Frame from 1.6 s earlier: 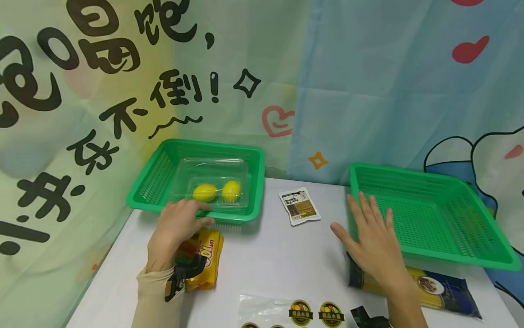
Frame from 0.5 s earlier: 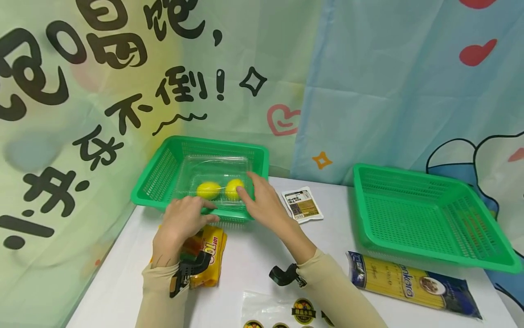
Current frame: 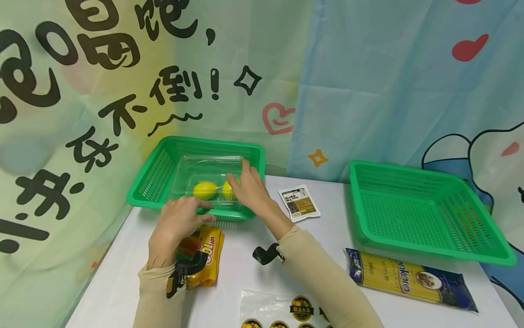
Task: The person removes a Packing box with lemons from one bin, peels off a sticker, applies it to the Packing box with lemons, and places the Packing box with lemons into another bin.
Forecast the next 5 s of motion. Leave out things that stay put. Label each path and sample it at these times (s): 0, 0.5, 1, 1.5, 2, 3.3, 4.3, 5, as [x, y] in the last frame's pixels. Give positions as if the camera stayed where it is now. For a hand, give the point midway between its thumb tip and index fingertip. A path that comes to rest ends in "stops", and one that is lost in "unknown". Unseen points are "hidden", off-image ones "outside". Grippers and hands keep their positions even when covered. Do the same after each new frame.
clear plastic box with two lemons: [210, 180] [210, 181] [207, 179] [206, 176] [209, 169] [242, 164] [281, 183] [298, 195]
right hand: [243, 166] [244, 170] [246, 172] [245, 170] [252, 165] [290, 163] [333, 184] [349, 197]

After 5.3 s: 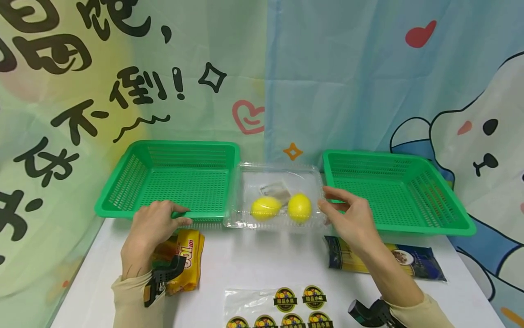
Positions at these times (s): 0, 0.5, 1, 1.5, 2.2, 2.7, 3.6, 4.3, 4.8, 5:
clear plastic box with two lemons: [276, 196] [281, 207] [285, 214] [284, 225] [282, 233] stops
left hand: [200, 214] [200, 215] [199, 215] [199, 215] [199, 215] [203, 209] [277, 299] [272, 295] [274, 292] [273, 290]
right hand: [326, 193] [331, 203] [333, 210] [330, 221] [327, 228] [326, 229] [299, 280] [295, 287] stops

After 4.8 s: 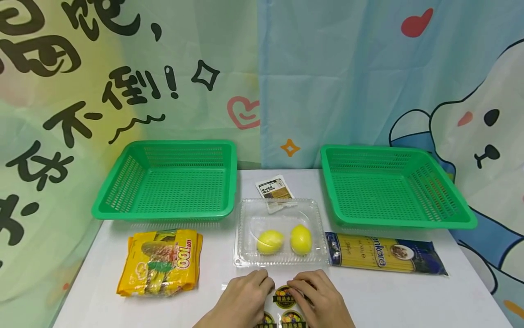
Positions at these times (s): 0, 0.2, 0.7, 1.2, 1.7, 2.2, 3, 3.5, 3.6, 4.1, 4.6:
clear plastic box with two lemons: [281, 233] [281, 233] [281, 233] [281, 233] [281, 233] [281, 233] [281, 233] [282, 233] [282, 233] [282, 233] [294, 226]
round black and gold sticker: [283, 297] [283, 296] [292, 275] [283, 227] [280, 226] [280, 226] [280, 227] [280, 227] [280, 227] [281, 226] [290, 220]
left hand: [272, 290] [271, 288] [270, 288] [286, 260] [289, 251] [289, 248] [258, 239] [268, 238] [267, 239] [268, 240] [273, 237]
right hand: [294, 285] [294, 286] [306, 267] [295, 220] [290, 217] [287, 228] [366, 209] [389, 218] stops

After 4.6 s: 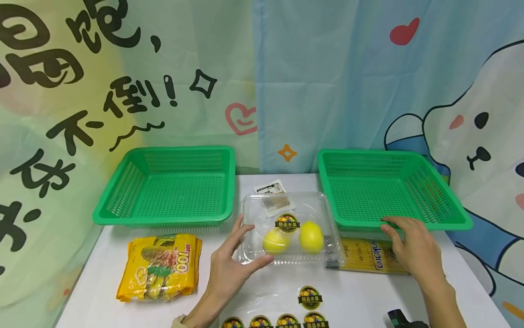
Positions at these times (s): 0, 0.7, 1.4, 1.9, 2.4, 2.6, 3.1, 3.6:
clear plastic box with two lemons: [291, 229] [304, 208] [322, 186] [345, 179] [363, 172] [372, 173] [386, 179] [380, 184]
round black and gold sticker: [287, 223] [299, 201] [316, 180] [340, 168] [358, 164] [367, 164] [381, 170] [379, 178]
left hand: [271, 240] [283, 220] [299, 197] [323, 183] [343, 177] [352, 176] [369, 181] [371, 186]

